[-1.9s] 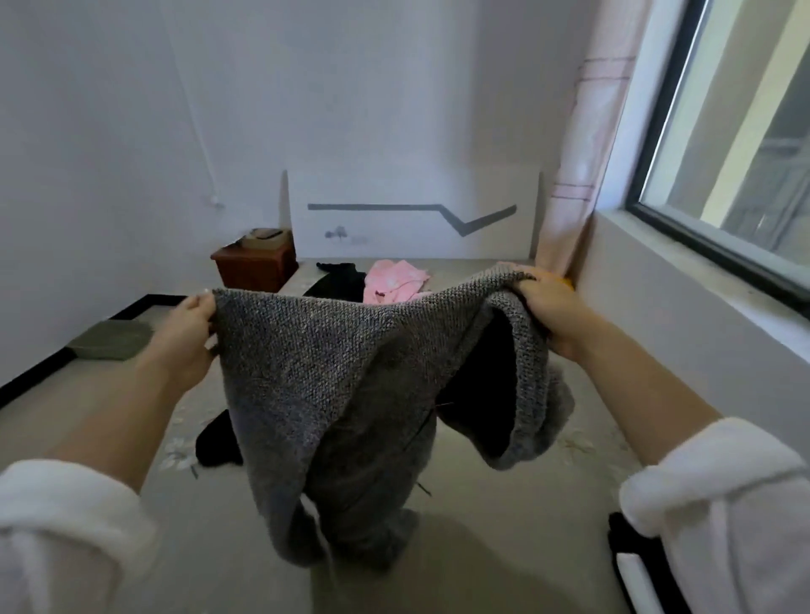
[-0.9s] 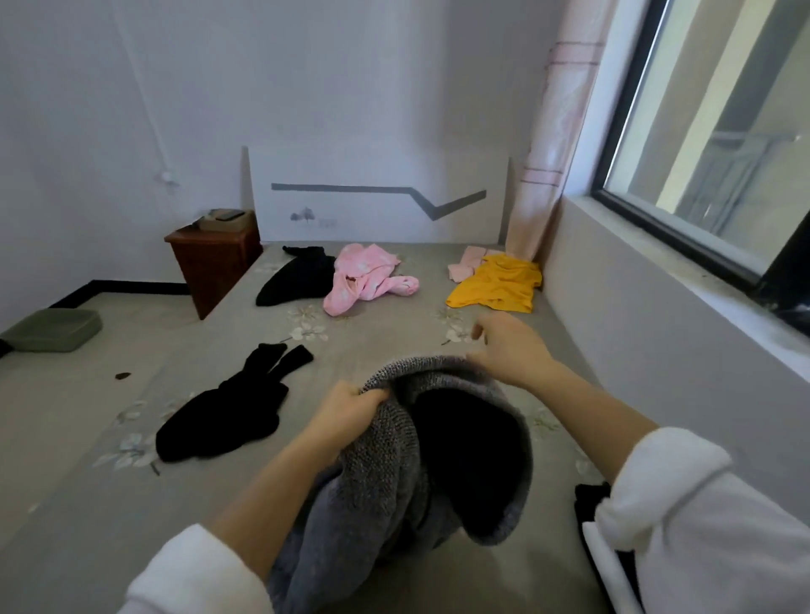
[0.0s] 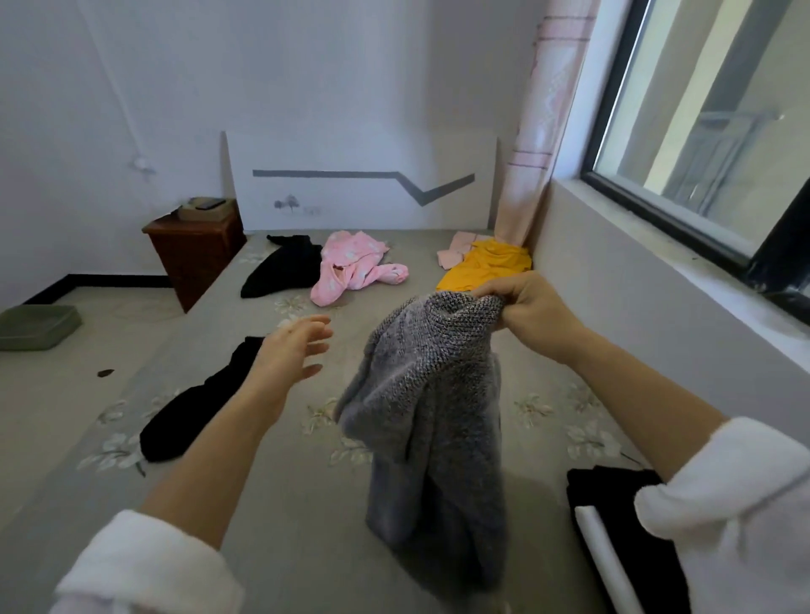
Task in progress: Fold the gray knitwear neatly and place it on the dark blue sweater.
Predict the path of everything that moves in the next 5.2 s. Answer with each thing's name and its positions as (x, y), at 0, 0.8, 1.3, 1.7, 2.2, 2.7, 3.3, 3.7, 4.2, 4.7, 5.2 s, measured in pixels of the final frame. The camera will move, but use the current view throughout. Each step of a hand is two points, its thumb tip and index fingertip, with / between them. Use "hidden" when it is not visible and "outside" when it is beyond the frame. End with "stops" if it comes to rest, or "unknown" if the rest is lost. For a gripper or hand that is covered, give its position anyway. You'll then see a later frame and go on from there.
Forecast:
gray knit hooded jacket: (437, 424) (513, 496) (518, 487) (468, 466) (405, 382) (375, 313) (370, 489) (374, 518) (378, 507) (379, 526) (373, 504)
left hand: (319, 322)/(333, 320) (438, 550)/(433, 595) (442, 515)/(441, 521) (319, 372)/(326, 374) (279, 243)/(280, 243) (217, 276)/(234, 277) (260, 567)/(246, 579) outside outside outside (333, 573)/(347, 576)
right hand: (498, 320)/(459, 301) (582, 367)/(564, 343) (604, 359)/(588, 343) (643, 374)/(629, 356) (548, 276)/(536, 277) (543, 292)/(535, 288) (518, 550)/(515, 548) outside outside outside (458, 565)/(444, 571)

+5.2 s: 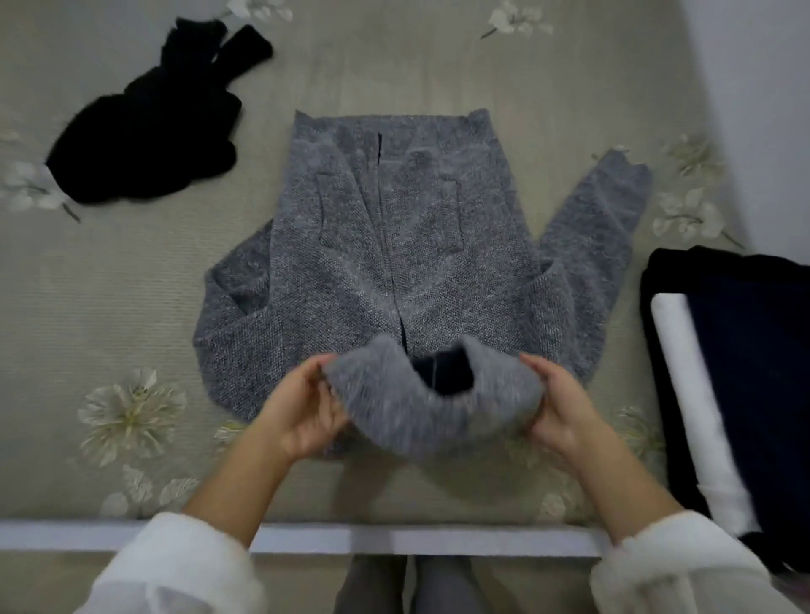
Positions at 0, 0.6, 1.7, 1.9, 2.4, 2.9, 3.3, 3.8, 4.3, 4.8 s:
gray knit hooded jacket: (399, 279) (394, 265) (381, 284) (380, 284) (388, 237) (393, 231) (405, 225) (406, 215) (399, 259) (367, 309)
left hand: (344, 358)/(364, 363) (376, 310)/(369, 266) (227, 252)/(241, 224) (162, 271)/(166, 259) (311, 143)/(304, 134) (334, 140)/(323, 138) (339, 113)/(321, 103) (347, 203)/(331, 175) (306, 306)/(292, 282) (235, 348)/(233, 321)
right hand: (512, 357)/(493, 363) (405, 281)/(408, 241) (346, 273)/(351, 243) (345, 272)/(351, 243) (452, 143)/(460, 130) (449, 140)/(460, 141) (469, 119)/(488, 107) (450, 195)/(457, 170) (438, 290)/(451, 260) (397, 364)/(414, 332)

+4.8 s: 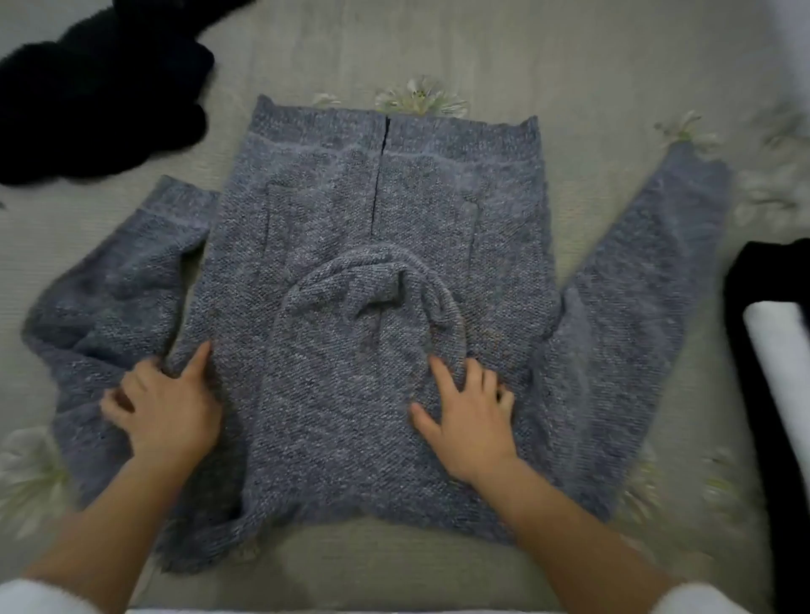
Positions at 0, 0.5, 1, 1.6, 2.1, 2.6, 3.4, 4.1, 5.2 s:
gray knit hooded jacket: (373, 323) (389, 327) (425, 328) (448, 331) (366, 322) (372, 315) (329, 318) (289, 319) (227, 327)
left hand: (198, 376)/(197, 339) (510, 365)/(456, 324) (653, 432)/(594, 351) (632, 451)/(653, 444) (426, 357)/(434, 351) (411, 279)/(397, 235) (39, 305)/outside (141, 324)/(144, 291) outside
right hand: (413, 397)/(434, 352) (686, 338)/(702, 334) (698, 239)/(679, 241) (713, 110)/(763, 33) (471, 319)/(480, 273) (447, 343)/(467, 297) (214, 357)/(213, 297) (195, 249)/(211, 243) (149, 331)/(163, 288)

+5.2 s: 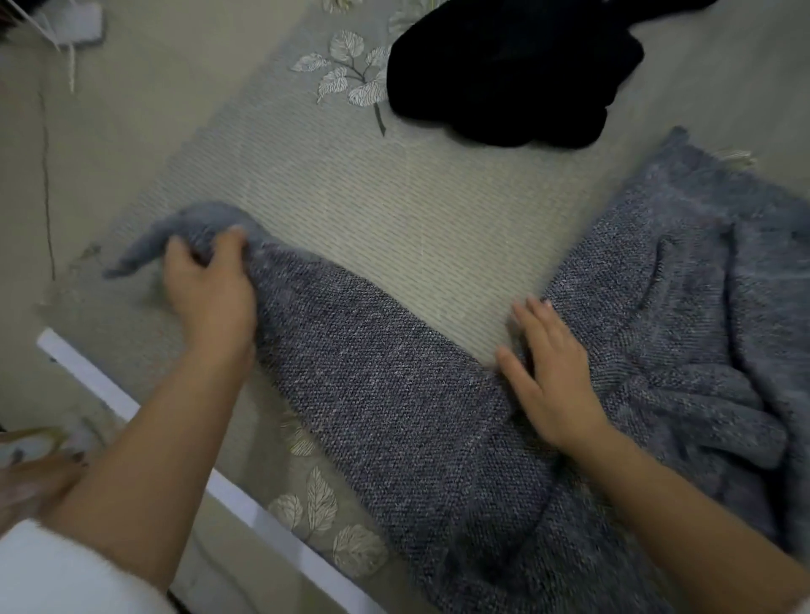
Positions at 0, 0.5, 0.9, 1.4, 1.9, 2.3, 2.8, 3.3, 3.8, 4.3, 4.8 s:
gray knit hooded jacket: (645, 424) (726, 437) (756, 461) (752, 464) (740, 472) (749, 474) (790, 512) outside outside (706, 549) (724, 554)
left hand: (235, 226)/(220, 219) (672, 516)/(705, 436) (564, 503)/(599, 402) (599, 553)/(622, 476) (622, 500)/(618, 423) outside/(665, 597) (574, 608)/(628, 576) outside outside (667, 352)/(666, 345) (692, 518)/(689, 443)
right hand: (500, 344)/(512, 298) (782, 434)/(792, 426) outside outside (745, 572)/(778, 504) outside outside outside outside outside outside

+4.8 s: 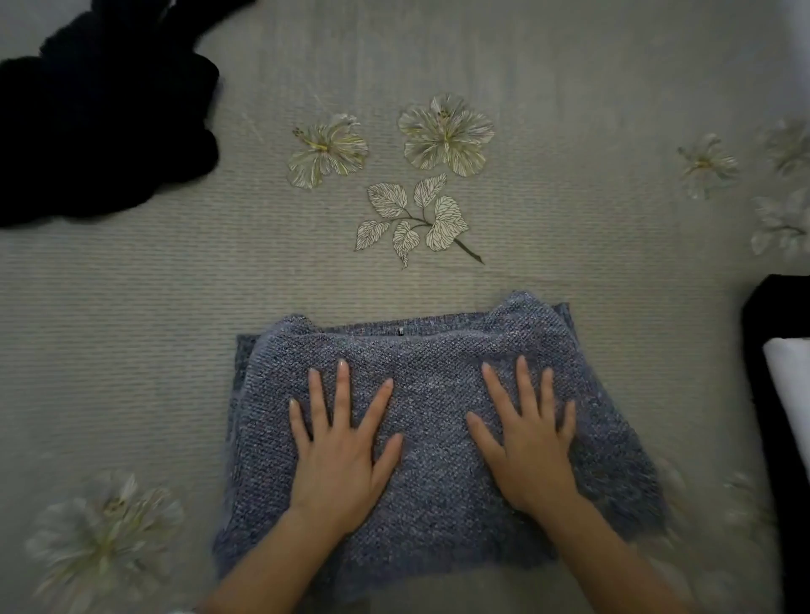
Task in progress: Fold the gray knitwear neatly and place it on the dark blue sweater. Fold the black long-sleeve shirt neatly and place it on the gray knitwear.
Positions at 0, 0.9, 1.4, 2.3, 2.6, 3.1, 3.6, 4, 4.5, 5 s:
gray knit hooded jacket: (424, 443) (433, 454) (471, 508) outside outside outside outside outside outside outside
left hand: (399, 432)/(381, 375) (280, 443)/(215, 418) (320, 507)/(303, 515) outside outside outside outside outside outside outside/(502, 543)
right hand: (470, 412)/(493, 360) (554, 404)/(582, 391) (619, 480)/(628, 463) outside outside outside outside outside outside outside

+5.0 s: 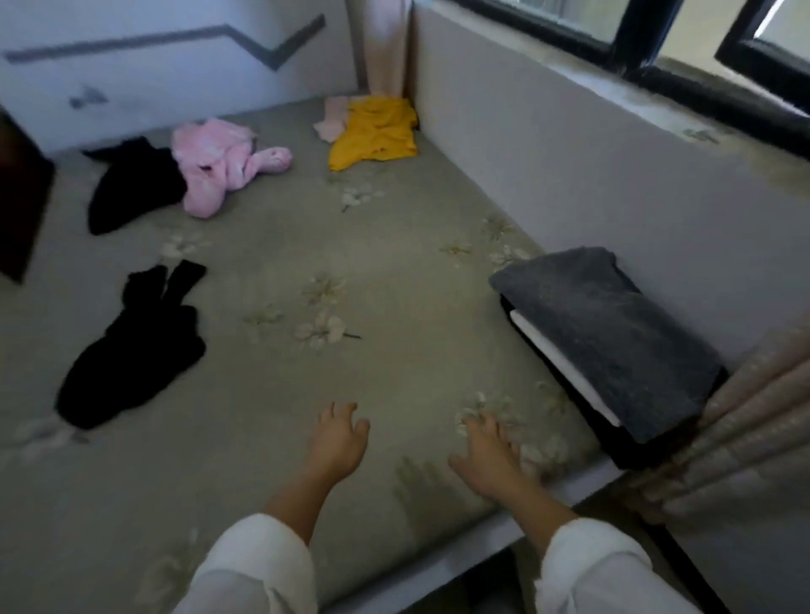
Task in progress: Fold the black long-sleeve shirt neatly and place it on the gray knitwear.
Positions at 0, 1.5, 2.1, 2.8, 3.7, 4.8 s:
black long-sleeve shirt: (137, 352) (137, 352) (129, 396) (37, 344) (86, 397) (138, 353)
left hand: (362, 416)/(350, 402) (108, 467)/(66, 462) (86, 476)/(39, 462) outside outside outside
right hand: (446, 452)/(464, 413) (142, 402)/(142, 361) (135, 427)/(130, 428) outside (48, 301)/(34, 308) (101, 230)/(34, 211)

